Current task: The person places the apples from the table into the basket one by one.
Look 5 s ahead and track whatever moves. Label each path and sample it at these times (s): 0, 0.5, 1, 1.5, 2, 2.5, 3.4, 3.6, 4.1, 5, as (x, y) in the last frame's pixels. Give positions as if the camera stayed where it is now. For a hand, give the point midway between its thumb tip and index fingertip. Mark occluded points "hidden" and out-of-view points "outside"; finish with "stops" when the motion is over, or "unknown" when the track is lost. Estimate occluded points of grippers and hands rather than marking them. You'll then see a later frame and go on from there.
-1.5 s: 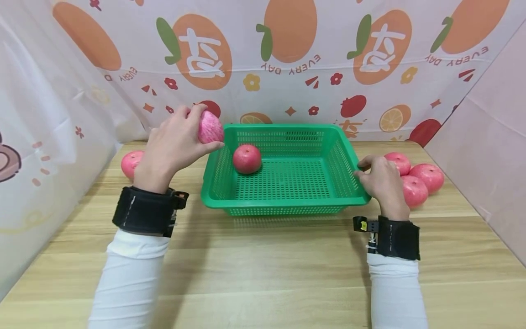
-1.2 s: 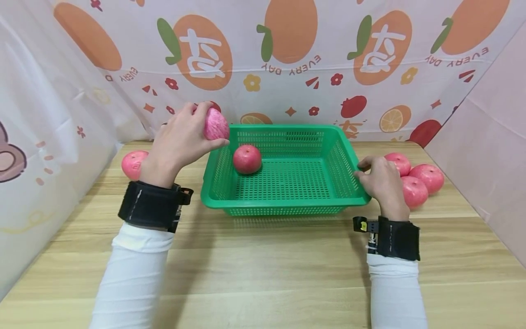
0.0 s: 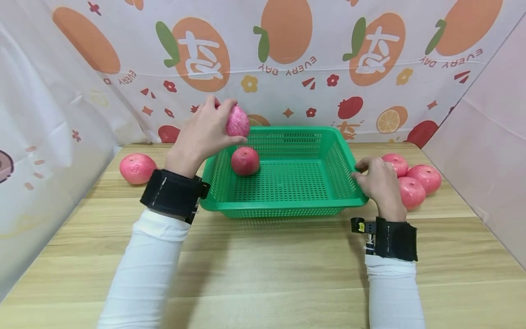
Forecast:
pink streaked apple: (235, 122) (243, 122) (251, 121) (257, 121) (265, 123) (270, 126) (273, 130) (272, 133) (271, 139) (274, 149)
left hand: (226, 122) (234, 120) (242, 121) (249, 121) (256, 121) (260, 126) (262, 129) (261, 132) (261, 139) (265, 149)

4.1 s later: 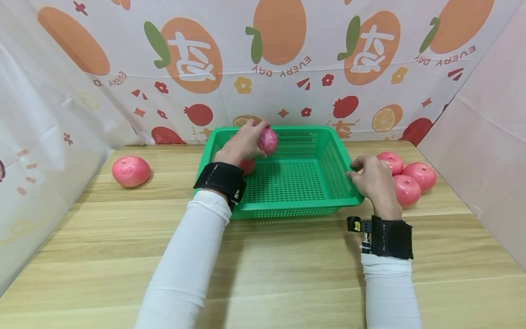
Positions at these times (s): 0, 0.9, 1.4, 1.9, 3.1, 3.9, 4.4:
pink streaked apple: (265, 141) (269, 151) (270, 154) (270, 161) stops
left hand: (255, 140) (260, 150) (260, 154) (258, 157) (258, 153) (259, 154) (260, 145)

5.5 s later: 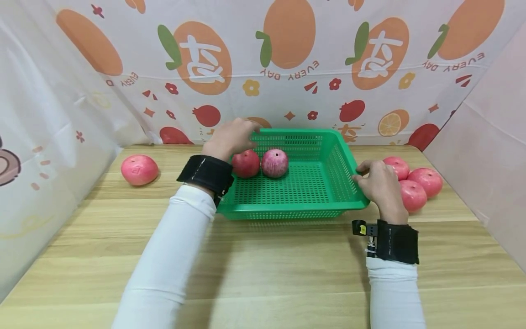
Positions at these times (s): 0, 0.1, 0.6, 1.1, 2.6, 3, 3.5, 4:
left hand: (244, 140) (242, 140) (231, 139) (222, 138) (198, 144) (184, 146) (174, 149) (165, 152)

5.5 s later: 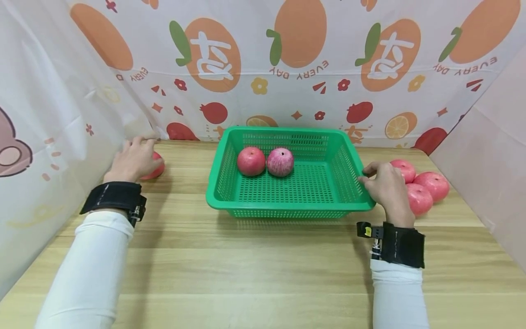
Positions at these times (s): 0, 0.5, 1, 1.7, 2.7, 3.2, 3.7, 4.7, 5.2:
red apple: (147, 165) (147, 165) (149, 165) (150, 163) (152, 158) (157, 153) (163, 147) (183, 132) (193, 127)
left hand: (142, 151) (139, 154) (140, 157) (141, 159) (145, 155) (149, 152) (156, 148) (176, 131) (185, 127)

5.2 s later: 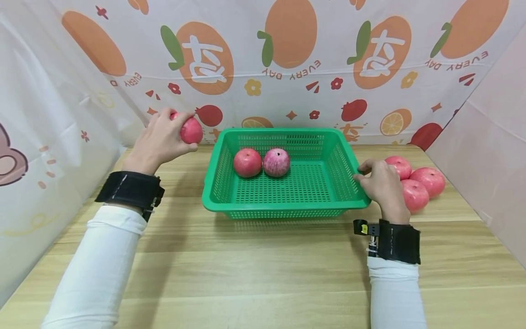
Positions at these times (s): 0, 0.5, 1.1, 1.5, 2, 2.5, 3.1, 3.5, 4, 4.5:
red apple: (186, 130) (196, 126) (211, 123) (220, 123) (233, 122) (246, 124) (259, 129) (269, 131) (277, 132) (284, 132)
left hand: (179, 130) (189, 126) (205, 125) (214, 124) (227, 124) (240, 128) (255, 132) (266, 136) (273, 137) (280, 136)

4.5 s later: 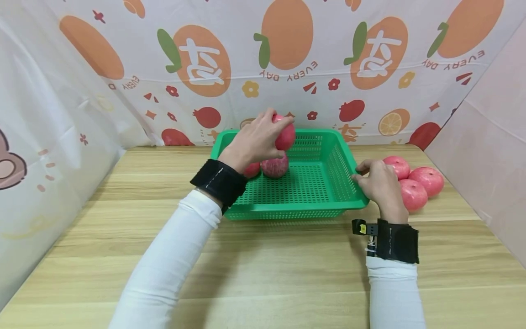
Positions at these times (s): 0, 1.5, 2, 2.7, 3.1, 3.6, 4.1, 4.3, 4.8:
red apple: (281, 133) (292, 141) (296, 144) (299, 149) (301, 150) (304, 154) (306, 157) (307, 159) (306, 162)
left hand: (277, 137) (286, 144) (289, 148) (293, 152) (296, 153) (297, 156) (299, 160) (299, 162) (297, 163)

